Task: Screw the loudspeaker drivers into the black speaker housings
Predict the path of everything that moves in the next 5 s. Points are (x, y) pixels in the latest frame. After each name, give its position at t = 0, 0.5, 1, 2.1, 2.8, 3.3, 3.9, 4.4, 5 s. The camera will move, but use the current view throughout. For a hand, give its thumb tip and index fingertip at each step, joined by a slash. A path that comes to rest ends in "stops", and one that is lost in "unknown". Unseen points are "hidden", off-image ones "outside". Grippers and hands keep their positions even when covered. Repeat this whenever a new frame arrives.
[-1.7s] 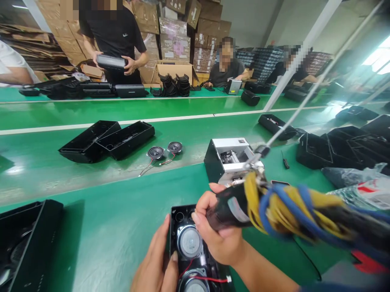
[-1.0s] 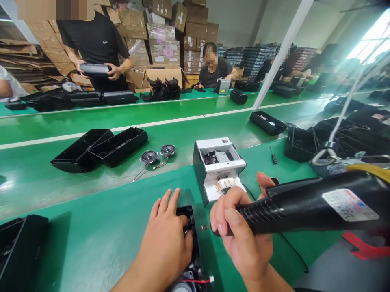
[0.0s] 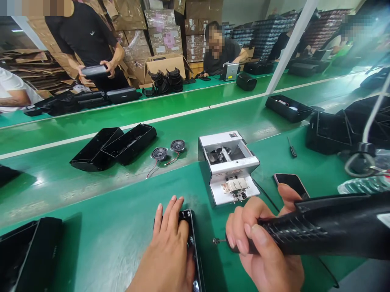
black electric screwdriver: (317, 228) (264, 239) (247, 236) (255, 252) (258, 208) (328, 256) (380, 259) (365, 242) outside
black speaker housing with two drivers: (186, 255) (185, 258) (183, 261) (183, 256) (182, 258) (188, 258) (187, 272) (188, 264) (179, 272)
left hand: (183, 246)/(189, 240) (187, 266)/(188, 243) (191, 270)/(192, 240) (185, 261)/(188, 242) (185, 262)/(186, 245) (195, 254)/(191, 250) (187, 246)/(197, 252) (187, 248)/(193, 247) (224, 153)/(226, 149)
right hand: (259, 221)/(282, 189) (202, 234)/(227, 199) (189, 231)/(204, 205) (191, 229)/(209, 205) (206, 207)/(228, 182) (248, 222)/(293, 191) (291, 231)/(314, 204) (295, 232)/(307, 200) unknown

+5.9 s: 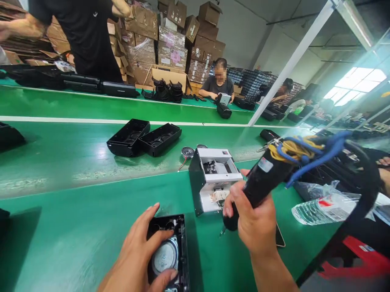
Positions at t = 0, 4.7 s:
black electric screwdriver: (259, 183) outside
black speaker housing with two drivers: (168, 260) outside
left hand: (160, 260)/(170, 234) (137, 271)/(143, 236)
right hand: (234, 183)/(247, 174) outside/(261, 249)

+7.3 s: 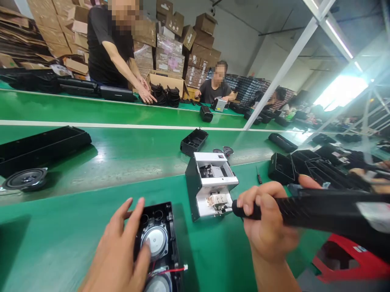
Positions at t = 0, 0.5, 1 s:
black electric screwdriver: (317, 212) (292, 235) (244, 264)
black speaker housing with two drivers: (157, 255) (157, 268) (156, 272)
left hand: (143, 240)/(144, 204) (158, 262)/(165, 271) (146, 253)/(157, 252)
right hand: (263, 193)/(303, 182) (245, 225)/(260, 203) (196, 259)/(226, 220)

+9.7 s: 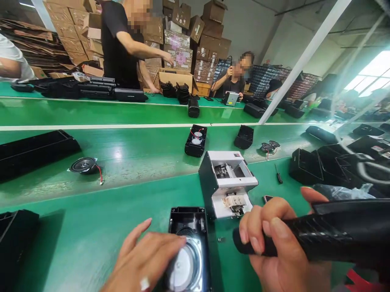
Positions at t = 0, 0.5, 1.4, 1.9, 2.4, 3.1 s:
black electric screwdriver: (323, 234) (266, 200) (252, 199) (228, 201) (339, 196) (280, 252)
black speaker housing: (188, 253) (189, 248) (191, 253) (188, 251) (190, 250) (195, 263)
round loudspeaker driver with red wire: (183, 264) (186, 247) (189, 244) (188, 243) (188, 241) (192, 243)
left hand: (180, 279)/(187, 245) (180, 250)/(192, 231) (183, 247)/(193, 229) (174, 246)/(192, 226) (178, 247)/(195, 226) (185, 252)/(199, 228)
right hand: (268, 210)/(301, 190) (219, 197)/(237, 179) (205, 206)/(216, 190) (193, 208)/(202, 195) (268, 184)/(299, 172) (238, 239)/(265, 213)

